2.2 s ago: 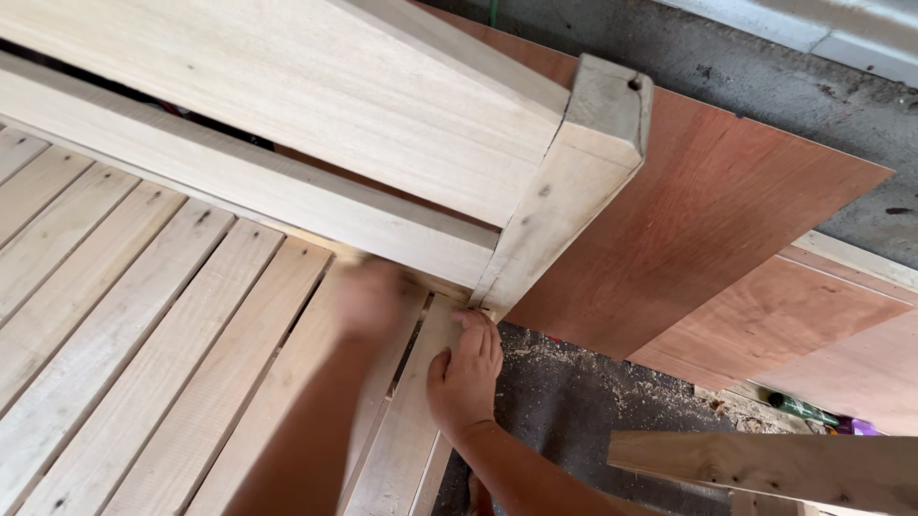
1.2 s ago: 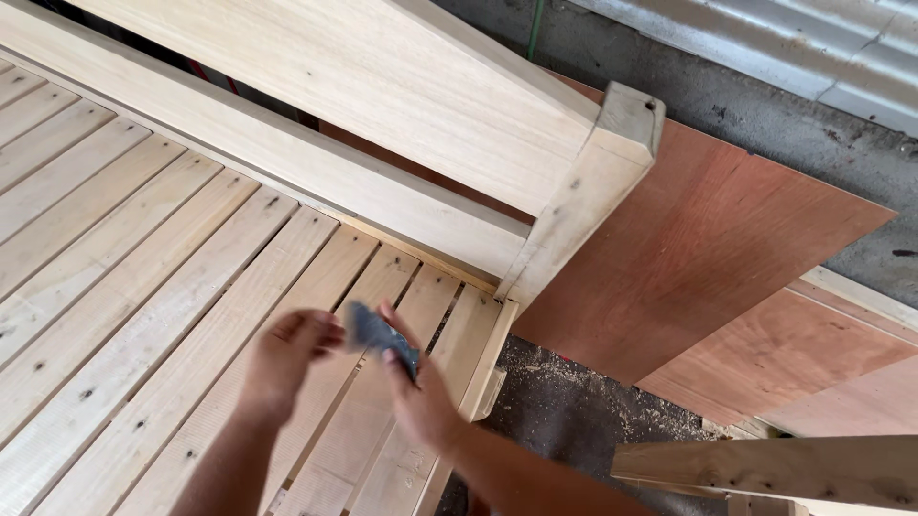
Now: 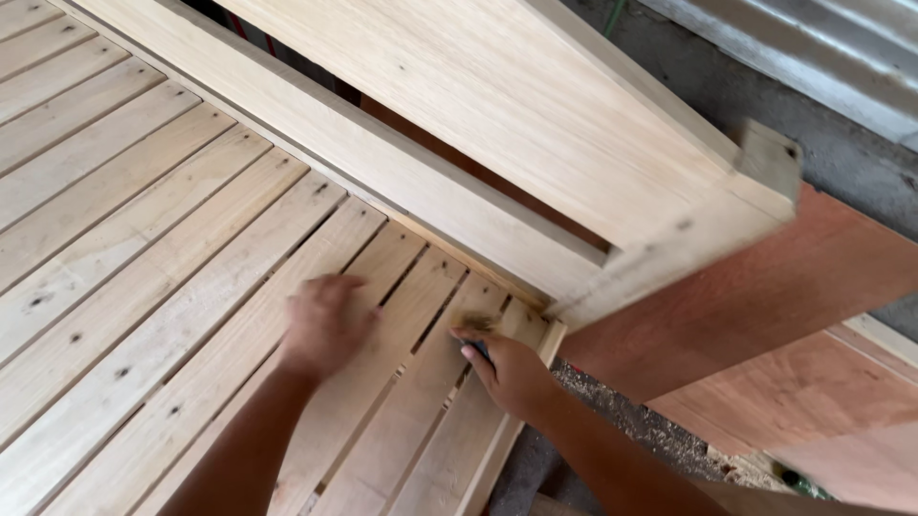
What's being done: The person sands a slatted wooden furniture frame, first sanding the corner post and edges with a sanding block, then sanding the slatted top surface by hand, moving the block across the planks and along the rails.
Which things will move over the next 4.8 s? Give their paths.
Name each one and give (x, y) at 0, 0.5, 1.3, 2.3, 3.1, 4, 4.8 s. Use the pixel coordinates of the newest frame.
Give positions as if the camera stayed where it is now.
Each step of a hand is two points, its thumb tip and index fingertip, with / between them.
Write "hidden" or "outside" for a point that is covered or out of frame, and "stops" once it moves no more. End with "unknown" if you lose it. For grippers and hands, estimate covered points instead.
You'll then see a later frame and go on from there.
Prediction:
folded sandpaper, dark grey and yellow: (473, 331) (337, 465) (465, 295) (407, 424) (395, 443) (312, 488) (309, 435)
left hand: (386, 314)/(369, 281) (324, 485)/(337, 461) (458, 316)/(471, 289) (419, 479)/(444, 436) (417, 495)/(442, 456) outside/(359, 477) (319, 468)/(330, 424)
right hand: (465, 351)/(455, 333) (474, 366)/(476, 350) (487, 377)/(488, 337) (491, 384)/(516, 332) (485, 375)/(521, 328) (470, 378)/(480, 339) (451, 394)/(484, 334)

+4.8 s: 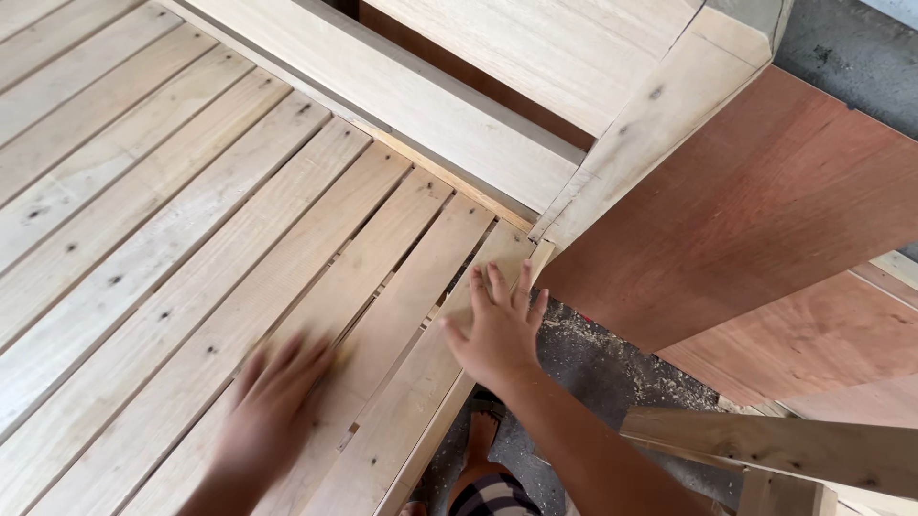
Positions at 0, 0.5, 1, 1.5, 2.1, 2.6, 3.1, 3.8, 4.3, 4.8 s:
folded sandpaper, dark grey and yellow: (308, 358) (403, 235) (240, 433) (410, 221) (369, 269) (287, 371) (417, 216) (342, 294) (329, 348) (420, 265)
left hand: (319, 389)/(328, 349) (411, 260)/(426, 227) (272, 461)/(281, 420) (422, 246)/(434, 215) (394, 291)/(397, 261) (313, 399)/(319, 359) (435, 232)/(442, 210) (369, 329)/(372, 292) (355, 384)/(368, 341) (437, 278)/(439, 255)

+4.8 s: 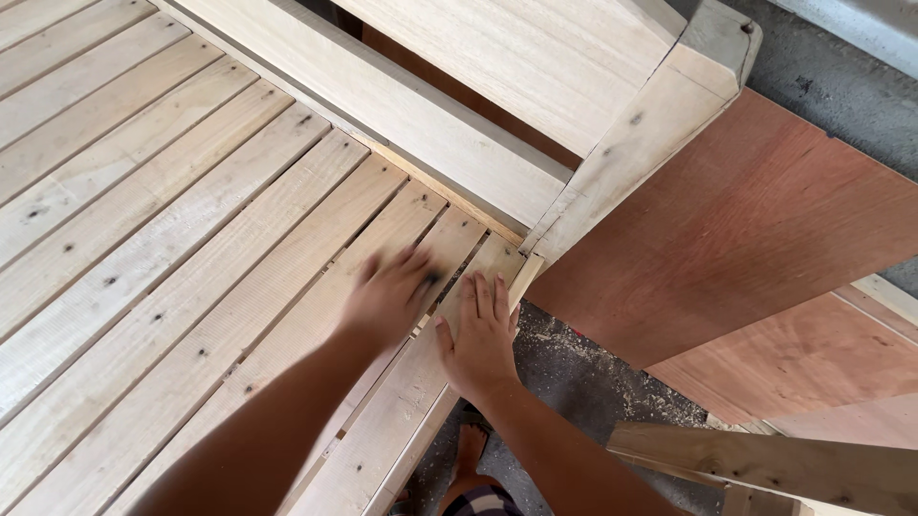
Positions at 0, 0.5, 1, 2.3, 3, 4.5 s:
folded sandpaper, dark grey and yellow: (413, 275) (388, 303) (476, 233) (398, 216) (416, 208) (403, 198)
left hand: (429, 289)/(433, 266) (352, 277)/(377, 281) (197, 362)/(170, 346) (189, 447)/(132, 428) (180, 456)/(119, 438) (182, 458)/(121, 440)
right hand: (440, 319)/(469, 279) (395, 326)/(382, 292) (440, 267)/(442, 227) (401, 245)/(372, 216) (430, 234)/(415, 205) (399, 220)/(381, 190)

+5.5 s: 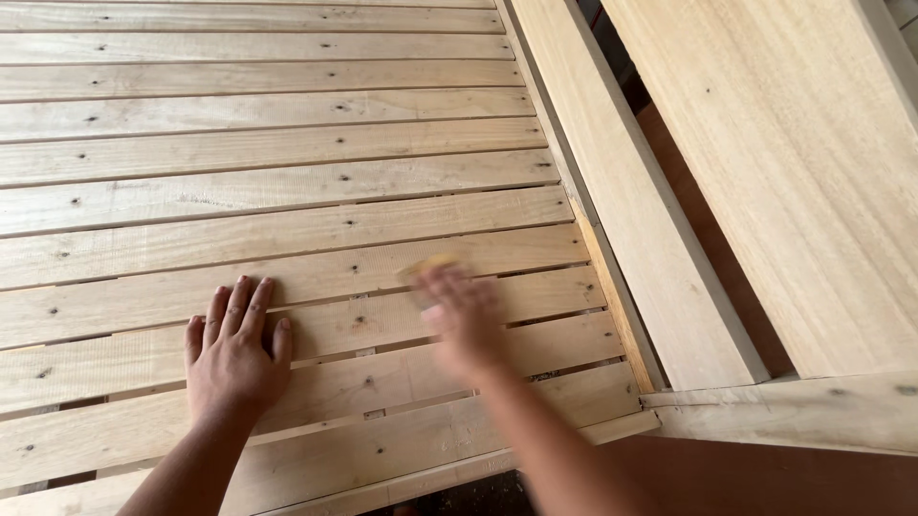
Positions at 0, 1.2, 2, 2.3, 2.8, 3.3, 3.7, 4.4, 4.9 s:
folded sandpaper, dark grey and yellow: (435, 274) (375, 230) (381, 287) (381, 308) (374, 328) (521, 280) (426, 289) (501, 278) (390, 315)
left hand: (284, 322)/(264, 277) (302, 320)/(280, 277) (307, 319)/(282, 276) (306, 321)/(282, 277) (307, 318)/(283, 274) (305, 316)/(282, 273) (300, 315)/(277, 272) (290, 318)/(270, 274) (290, 323)/(269, 278)
right hand: (438, 307)/(419, 274) (355, 274)/(359, 234) (361, 341)/(361, 289) (367, 339)/(361, 294) (356, 344)/(346, 295) (496, 296)/(486, 262) (438, 321)/(411, 299) (489, 288)/(473, 279) (397, 365)/(376, 330)

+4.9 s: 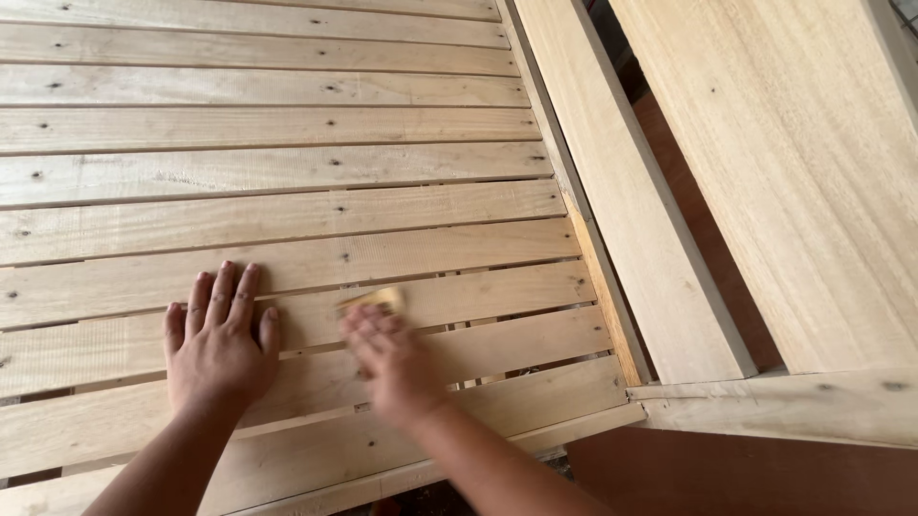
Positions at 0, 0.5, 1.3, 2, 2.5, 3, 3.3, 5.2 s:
folded sandpaper, dark grey and yellow: (376, 305) (530, 299) (468, 308) (384, 332) (607, 336) (444, 410) (567, 385) (455, 228)
left hand: (270, 312)/(249, 265) (311, 277)/(317, 225) (321, 267)/(327, 215) (317, 264)/(323, 212) (316, 263)/(322, 211) (321, 256)/(328, 206) (319, 256)/(325, 205) (279, 268)/(256, 225)
right hand: (382, 356)/(361, 320) (495, 319)/(507, 289) (441, 322)/(463, 287) (367, 365)/(386, 319) (576, 345)/(600, 323) (403, 418)/(453, 394) (524, 377)/(568, 361) (430, 260)/(423, 239)

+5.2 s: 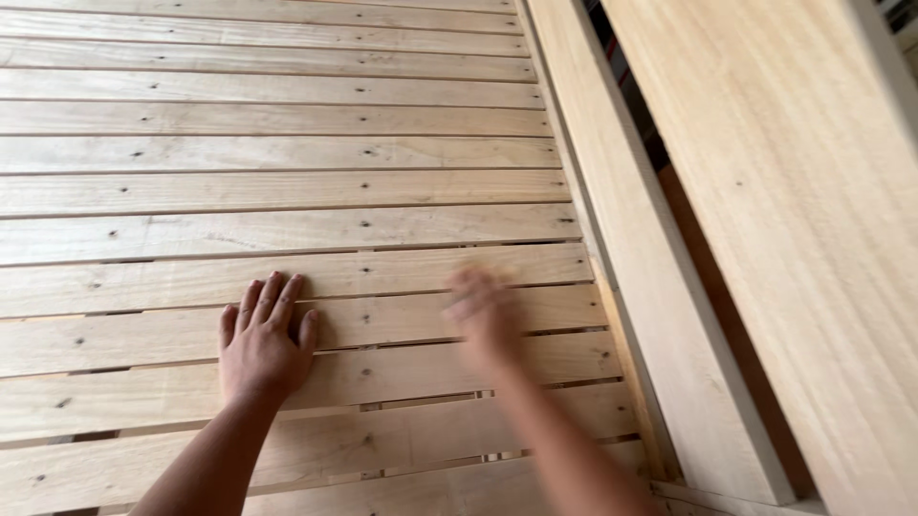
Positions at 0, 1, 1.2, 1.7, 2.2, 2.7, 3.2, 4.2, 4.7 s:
folded sandpaper, dark grey and yellow: (485, 278) (387, 301) (554, 276) (507, 288) (566, 277) (528, 275) (569, 266) (400, 271) (363, 264)
right hand: (459, 309)/(453, 288) (375, 343)/(362, 309) (535, 302)/(531, 266) (498, 318)/(487, 287) (558, 301)/(574, 276) (506, 301)/(508, 259) (554, 273)/(563, 245) (402, 303)/(391, 272) (353, 302)/(336, 268)

